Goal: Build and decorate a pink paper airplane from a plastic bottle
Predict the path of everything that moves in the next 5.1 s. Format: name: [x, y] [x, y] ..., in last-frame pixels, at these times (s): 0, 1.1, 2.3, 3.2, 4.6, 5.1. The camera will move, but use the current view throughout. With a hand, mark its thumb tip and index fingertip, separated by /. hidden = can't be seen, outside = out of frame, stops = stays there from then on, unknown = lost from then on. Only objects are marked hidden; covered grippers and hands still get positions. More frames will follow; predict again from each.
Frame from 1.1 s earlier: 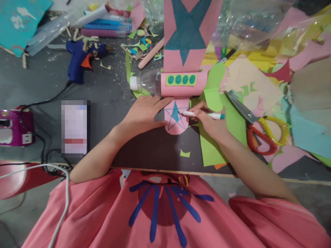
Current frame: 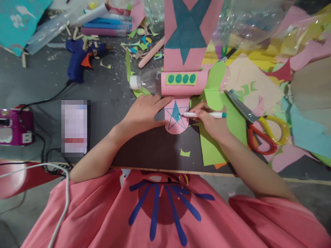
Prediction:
white marker with teal end: [204, 115] [205, 115] [193, 121] [194, 124] [194, 131] [194, 125]
right hand: [193, 110]/[191, 116] [193, 108]/[192, 117] [183, 120]/[178, 118] [179, 124]/[179, 122] [178, 129]/[179, 132] [178, 124]/[181, 124]

